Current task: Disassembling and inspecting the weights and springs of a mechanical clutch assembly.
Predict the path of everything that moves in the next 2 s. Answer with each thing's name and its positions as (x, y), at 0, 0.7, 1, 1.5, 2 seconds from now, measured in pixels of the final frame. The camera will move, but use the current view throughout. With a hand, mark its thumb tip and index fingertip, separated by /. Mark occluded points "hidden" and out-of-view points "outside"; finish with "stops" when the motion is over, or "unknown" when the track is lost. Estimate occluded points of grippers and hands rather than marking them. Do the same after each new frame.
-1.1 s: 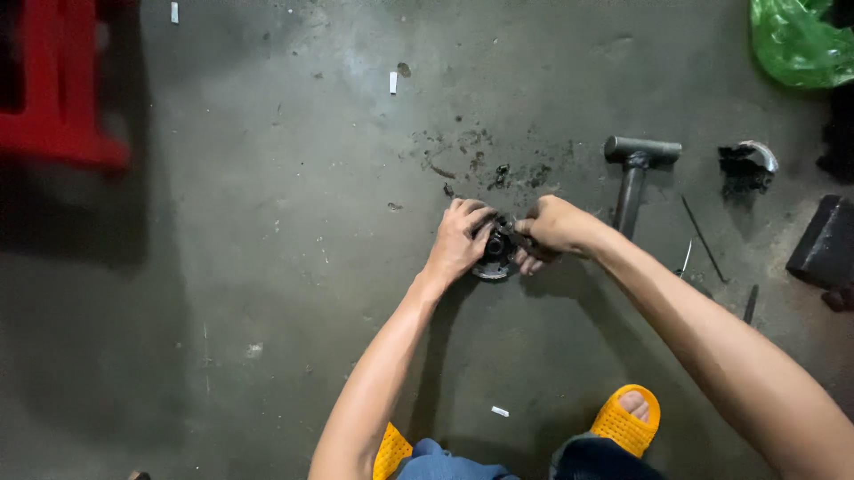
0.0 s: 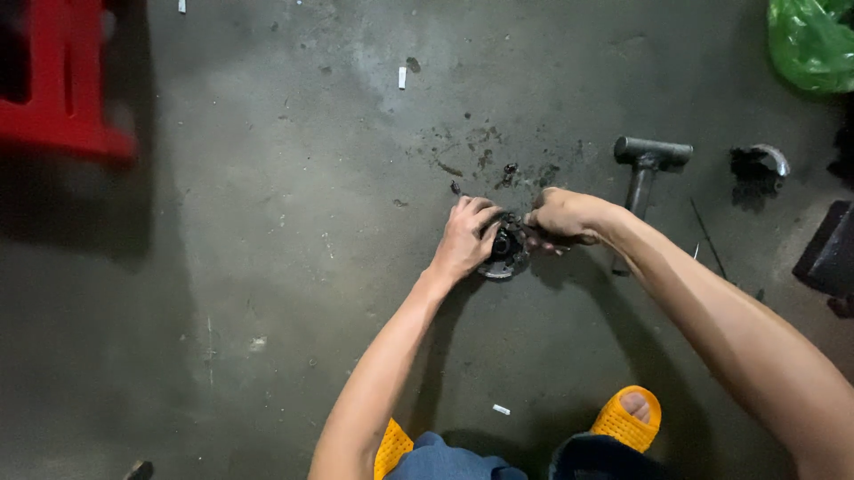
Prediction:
round metal clutch assembly: (500, 247) (496, 246) (498, 232) (503, 227) (503, 227)
dark metal pliers: (539, 235) (496, 208) (510, 193) (543, 186) (510, 276)
small dark clutch part: (455, 188) (455, 188) (455, 188) (447, 194) (507, 258)
left hand: (498, 226)/(501, 209) (493, 277)/(474, 215) (485, 266)/(476, 197) (456, 193)/(452, 180) (487, 248)/(491, 235)
right hand: (525, 217)/(532, 234) (506, 197)/(510, 207) (513, 200)/(514, 207) (539, 205)/(527, 209) (510, 269)/(499, 274)

